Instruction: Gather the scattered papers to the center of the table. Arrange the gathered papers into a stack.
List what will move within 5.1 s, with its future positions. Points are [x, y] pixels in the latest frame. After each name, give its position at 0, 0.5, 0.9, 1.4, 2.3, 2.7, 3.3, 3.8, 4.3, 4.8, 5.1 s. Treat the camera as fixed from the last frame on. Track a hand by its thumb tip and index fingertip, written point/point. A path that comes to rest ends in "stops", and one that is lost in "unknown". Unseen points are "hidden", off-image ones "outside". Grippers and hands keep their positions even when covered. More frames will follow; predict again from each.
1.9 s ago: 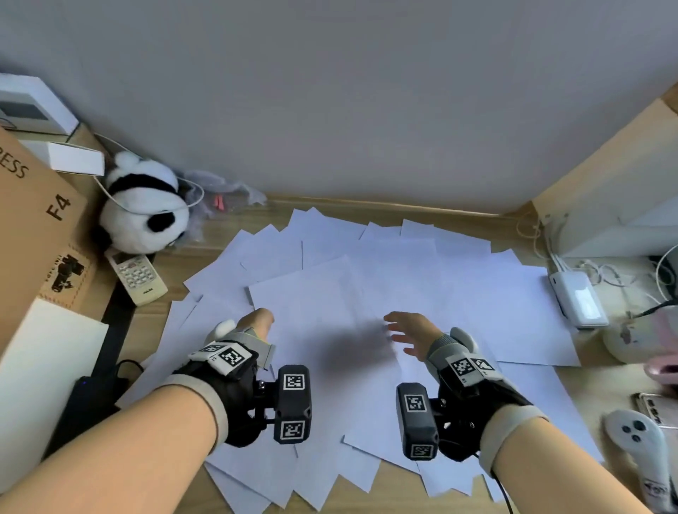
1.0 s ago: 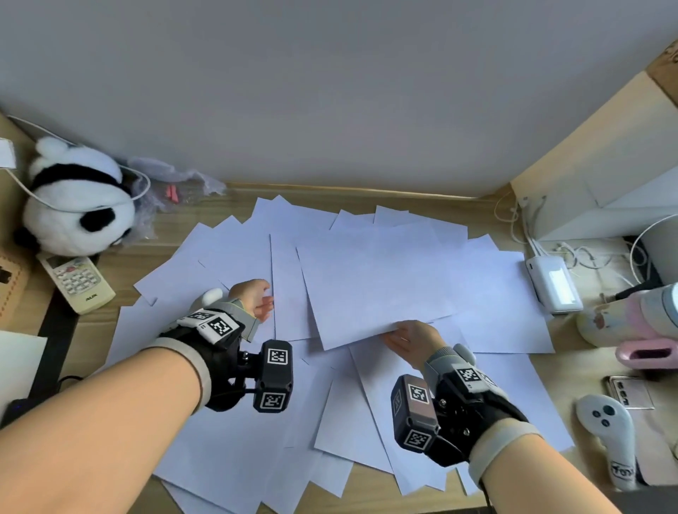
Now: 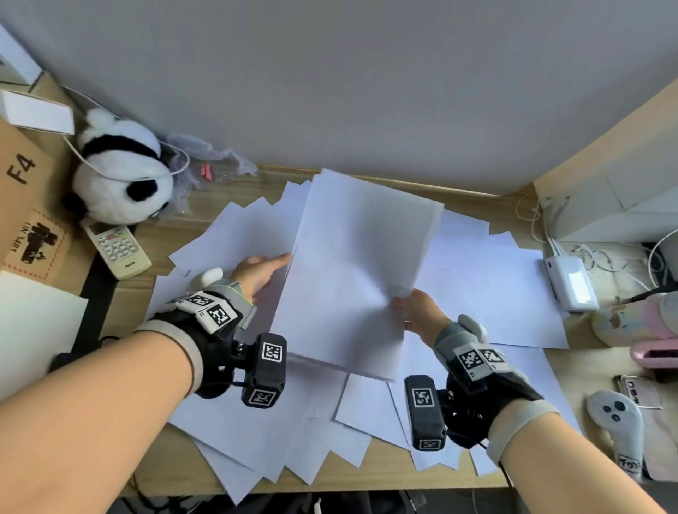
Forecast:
stack of white paper: [355, 273] [285, 323] [291, 323] [381, 304] [339, 324] [324, 332] [353, 248] [363, 240] [396, 310] [436, 353] [431, 351]
left hand: [293, 254]/[282, 264] [242, 329]/[235, 333] [250, 321]/[250, 324] [281, 304]/[272, 326] [276, 277]/[268, 290] [290, 315]/[267, 318] [311, 247]/[296, 244] [317, 252]/[312, 239] [319, 286]/[322, 286] [361, 322]/[367, 328] [387, 329]/[388, 329]
right hand: [393, 304]/[388, 300] [316, 319]/[316, 318] [321, 326]/[331, 322] [410, 345]/[418, 325] [381, 320]/[380, 320] [355, 321]/[358, 326] [383, 260]/[387, 257] [386, 267]/[390, 254] [443, 320]/[432, 310] [492, 356]/[489, 351] [477, 351]/[475, 342]

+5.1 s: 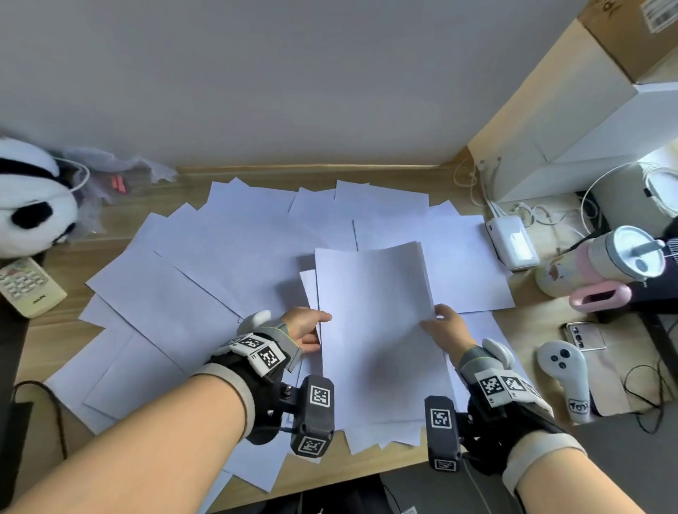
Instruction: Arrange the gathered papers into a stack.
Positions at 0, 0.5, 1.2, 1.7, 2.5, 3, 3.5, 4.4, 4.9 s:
stack of white paper: [378, 334] [351, 194] [294, 234] [288, 279] [298, 278] [301, 268] [303, 269] [300, 272] [291, 292]
left hand: [330, 320]/[331, 320] [307, 224]/[298, 214] [256, 257]/[258, 253] [213, 286]/[212, 291] [221, 284]/[229, 284] [239, 259]/[236, 268] [228, 252]/[236, 250] [232, 286]/[236, 281] [244, 304]/[242, 281]
right hand: [425, 325]/[422, 317] [382, 238]/[379, 228] [351, 258]/[345, 259] [339, 264]/[334, 254] [351, 268]/[344, 271] [357, 263]/[352, 265] [359, 265]/[352, 270] [357, 269]/[350, 272] [336, 298]/[333, 285]

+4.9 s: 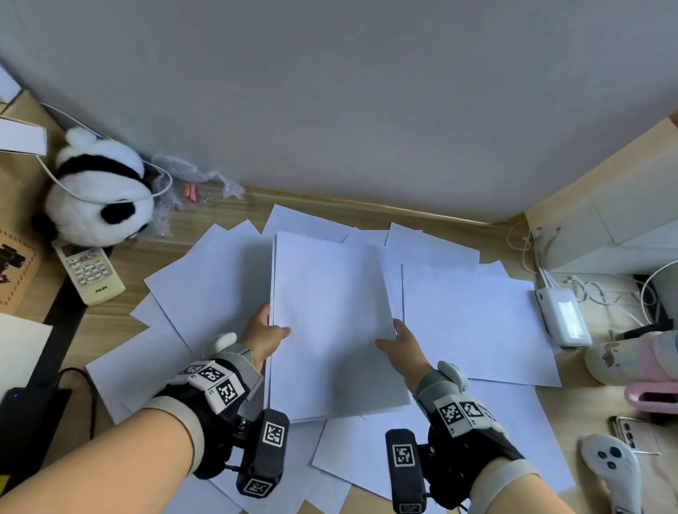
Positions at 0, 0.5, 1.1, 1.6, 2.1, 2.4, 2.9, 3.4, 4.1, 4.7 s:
stack of white paper: [334, 326] [375, 276] [376, 338] [345, 341] [341, 289] [348, 265] [385, 270] [460, 359] [456, 361] [414, 333]
white paper sheet: [479, 325] [479, 325] [479, 325] [479, 325] [479, 325] [479, 325] [479, 325] [479, 325] [427, 284] hidden
left hand: [287, 330]/[288, 307] [327, 289]/[324, 272] [292, 314]/[289, 318] [300, 330]/[299, 341] [281, 314]/[289, 303] [299, 292]/[298, 276] [325, 292]/[331, 289] [385, 318]/[388, 323] [409, 311]/[409, 310] [363, 381]/[371, 383]
right hand: [378, 343]/[376, 327] [390, 309]/[394, 293] [399, 369]/[396, 367] [381, 359]/[378, 354] [379, 326]/[393, 313] [380, 301]/[383, 290] [419, 308]/[414, 296] [490, 395]/[482, 389] [489, 400]/[479, 389] [438, 370]/[440, 360]

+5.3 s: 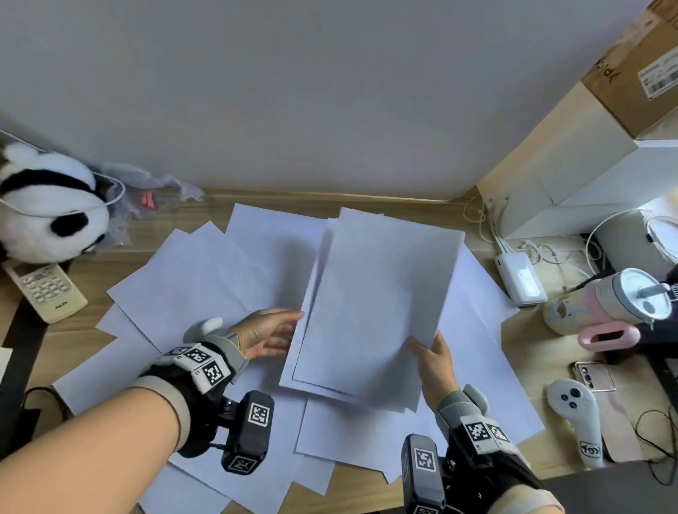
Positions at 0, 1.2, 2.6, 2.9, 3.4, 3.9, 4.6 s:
stack of white paper: [373, 309] [373, 277] [320, 321] [312, 322] [376, 359] [409, 314] [394, 300]
white paper sheet: [482, 366] [482, 366] [443, 375] [437, 377] [462, 394] hidden hidden
left hand: [304, 316]/[304, 317] [324, 282]/[330, 269] [281, 325]/[263, 319] [278, 326]/[261, 321] [339, 359]/[330, 351] [334, 296]/[344, 302] [349, 300]/[351, 300]
right hand: [409, 343]/[408, 324] [412, 296]/[405, 298] [465, 374]/[498, 367] [463, 382]/[502, 374] [456, 363]/[456, 372] [448, 338]/[446, 329] [429, 311]/[438, 301]

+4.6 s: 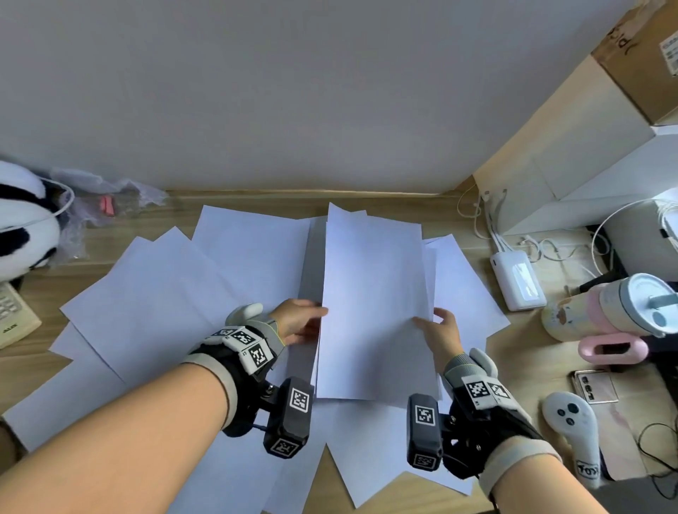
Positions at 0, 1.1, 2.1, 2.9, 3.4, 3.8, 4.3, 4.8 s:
stack of white paper: [376, 309] [333, 258] [298, 317] [281, 339] [268, 349] [351, 330] [339, 348] [289, 400]
white paper sheet: [161, 305] [161, 305] [171, 304] [192, 325] [185, 315] hidden hidden hidden
left hand: [325, 312]/[327, 312] [281, 285]/[276, 269] [181, 357]/[176, 324] [189, 355]/[183, 342] [205, 357]/[210, 353] [194, 346]/[203, 344] [203, 348]/[203, 331] [197, 343]/[203, 337]
right hand: [415, 320]/[426, 308] [357, 294]/[358, 276] [338, 322]/[330, 314] [324, 338]/[318, 336] [316, 342]/[308, 332] [389, 351]/[388, 339] [384, 362]/[377, 349] [342, 376]/[333, 366]

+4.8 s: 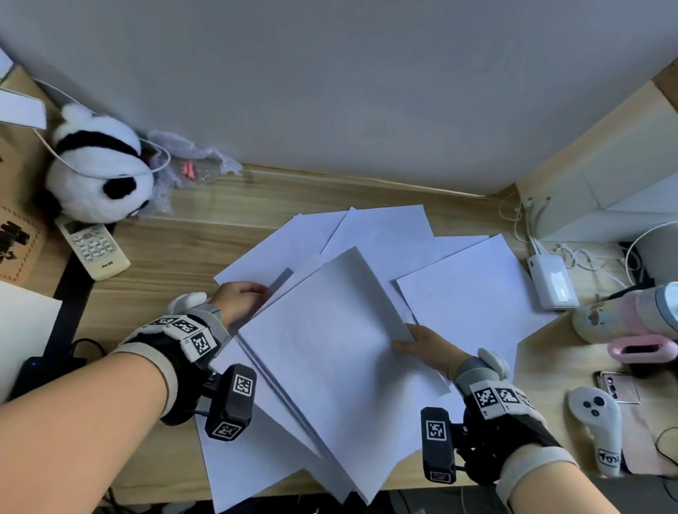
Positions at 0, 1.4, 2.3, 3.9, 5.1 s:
stack of white paper: [341, 360] [390, 320] [349, 295] [363, 340] [306, 364]
left hand: [267, 298]/[270, 294] [310, 290]/[312, 299] [295, 318]/[300, 311] [272, 312]/[268, 318] [216, 330]/[219, 335]
right hand: [392, 344]/[383, 335] [428, 349]/[425, 338] [395, 315]/[390, 305] [412, 344]/[405, 329] [357, 340]/[351, 328]

